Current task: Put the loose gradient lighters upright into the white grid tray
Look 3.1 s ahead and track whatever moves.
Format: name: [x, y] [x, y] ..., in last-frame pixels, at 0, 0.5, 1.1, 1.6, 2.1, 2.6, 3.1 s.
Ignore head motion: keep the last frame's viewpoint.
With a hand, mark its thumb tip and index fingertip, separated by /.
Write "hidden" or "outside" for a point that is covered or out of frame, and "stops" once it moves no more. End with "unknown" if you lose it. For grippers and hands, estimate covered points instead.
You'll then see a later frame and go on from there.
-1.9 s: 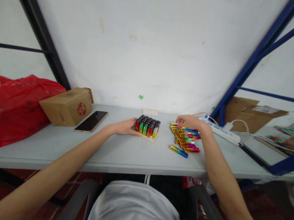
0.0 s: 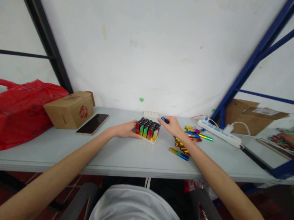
blue-gold gradient lighter: [165, 120] [165, 120] [166, 120] [160, 123] [155, 134] stops
right hand: [158, 119]/[165, 125] [159, 118]/[165, 125] [160, 119]/[165, 125] [157, 122]/[157, 125] [154, 131]/[156, 129] [155, 132]/[157, 130] [155, 133]/[157, 130]

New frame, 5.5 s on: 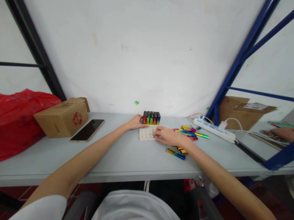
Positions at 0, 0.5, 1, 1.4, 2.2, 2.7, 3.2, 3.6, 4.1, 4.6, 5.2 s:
white grid tray: [149, 133] [150, 133] [153, 135] stops
red-gold gradient lighter: hidden [173, 129] [168, 123] [161, 114] [160, 119] [160, 121] [160, 121] [155, 124] [149, 126] stops
left hand: [149, 126]/[145, 123] [144, 126]/[141, 123] [144, 142]/[145, 132] stops
right hand: [156, 140]/[154, 138] [171, 130]/[170, 127] [168, 125]/[167, 125] [159, 113]/[160, 111] [154, 117]/[160, 125] [154, 120]/[160, 126] [154, 120]/[159, 126] [149, 124]/[154, 128] [147, 125]/[153, 129] [145, 131]/[148, 130] [179, 127]/[175, 126]

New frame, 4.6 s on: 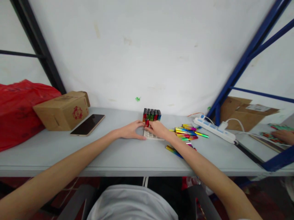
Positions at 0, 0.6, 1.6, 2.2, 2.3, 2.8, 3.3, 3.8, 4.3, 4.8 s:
silver-gold gradient lighter: hidden hidden [171, 115] [165, 114] [165, 114] [163, 118] [162, 120] [160, 121] [150, 125] [148, 127]
right hand: [145, 128]/[148, 127] [179, 125]/[175, 125] [168, 115]/[173, 113] [161, 113]/[160, 118] [160, 113]/[163, 120] [158, 117]/[165, 124] [157, 120]/[163, 125] [154, 122]/[158, 125] [151, 122]/[156, 127] [147, 125]/[151, 128]

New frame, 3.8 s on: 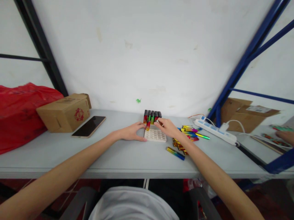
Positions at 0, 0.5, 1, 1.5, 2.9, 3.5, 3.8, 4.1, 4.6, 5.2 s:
silver-gold gradient lighter: [160, 123] [150, 126] [148, 128] [148, 128] [148, 128] [148, 128] [148, 128] [148, 128] [148, 128] hidden
blue-gold gradient lighter: [176, 153] [176, 153] [176, 153] [176, 153] [162, 121] [162, 121] [160, 123] [158, 122] [153, 129] [148, 130]
right hand: [154, 123]/[159, 127] [152, 123]/[156, 128] [148, 126]/[151, 129] [160, 129]/[164, 133] [159, 114]/[160, 119] [156, 120]/[160, 126] [154, 121]/[160, 127] [153, 121]/[156, 125] [149, 125]/[156, 130] [146, 130]/[152, 132]

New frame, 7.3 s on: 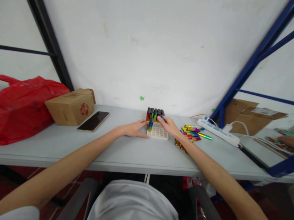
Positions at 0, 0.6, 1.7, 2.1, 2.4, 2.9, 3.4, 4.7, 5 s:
blue-gold gradient lighter: [164, 119] [163, 121] [159, 120] [154, 126] [151, 128] stops
right hand: [156, 118]/[161, 125] [161, 116]/[164, 127] [155, 120]/[156, 122] [153, 120]/[156, 124] [150, 124]/[152, 125] [149, 126]/[152, 126] [168, 118]/[169, 120] [168, 112]/[168, 115] [161, 114]/[165, 122]

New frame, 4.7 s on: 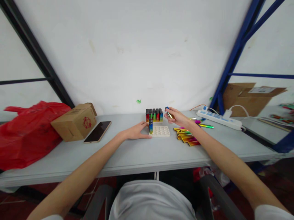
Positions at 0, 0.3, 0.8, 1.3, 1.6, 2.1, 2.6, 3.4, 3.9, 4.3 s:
blue-gold gradient lighter: [169, 113] [164, 115] [165, 116] [164, 117] [162, 117] [155, 128] [151, 129] stops
magenta-gold gradient lighter: hidden hidden hidden hidden hidden hidden hidden [179, 129] [176, 126] [170, 113]
right hand: [165, 110]/[166, 112] [159, 113]/[164, 120] [160, 115]/[165, 121] [160, 118]/[164, 122] [157, 117]/[159, 121] [154, 124]/[158, 128] [150, 128]/[153, 129] [166, 121]/[169, 124] [179, 128]/[176, 127] [168, 117]/[168, 115]

